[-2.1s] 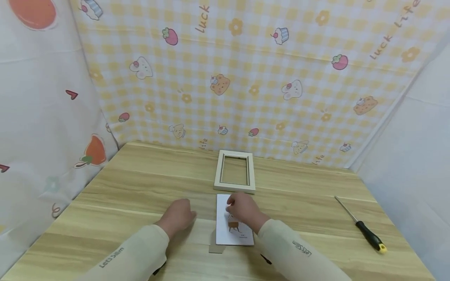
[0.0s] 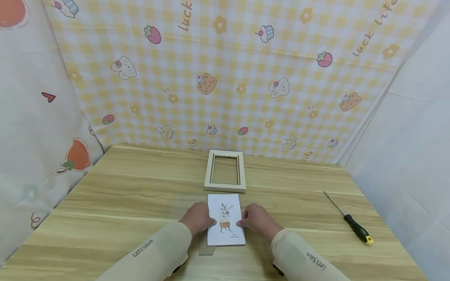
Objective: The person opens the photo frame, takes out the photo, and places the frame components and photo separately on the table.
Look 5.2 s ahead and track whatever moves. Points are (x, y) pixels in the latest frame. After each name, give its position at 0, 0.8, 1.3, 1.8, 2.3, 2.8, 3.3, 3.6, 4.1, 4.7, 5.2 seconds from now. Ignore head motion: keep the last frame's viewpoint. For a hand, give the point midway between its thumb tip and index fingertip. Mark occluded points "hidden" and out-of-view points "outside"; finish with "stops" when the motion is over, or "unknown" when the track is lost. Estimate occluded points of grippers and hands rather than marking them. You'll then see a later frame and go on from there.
right hand: (238, 226) (240, 223) (240, 220) (242, 216) (240, 215) (238, 213) (239, 216) (239, 218) stops

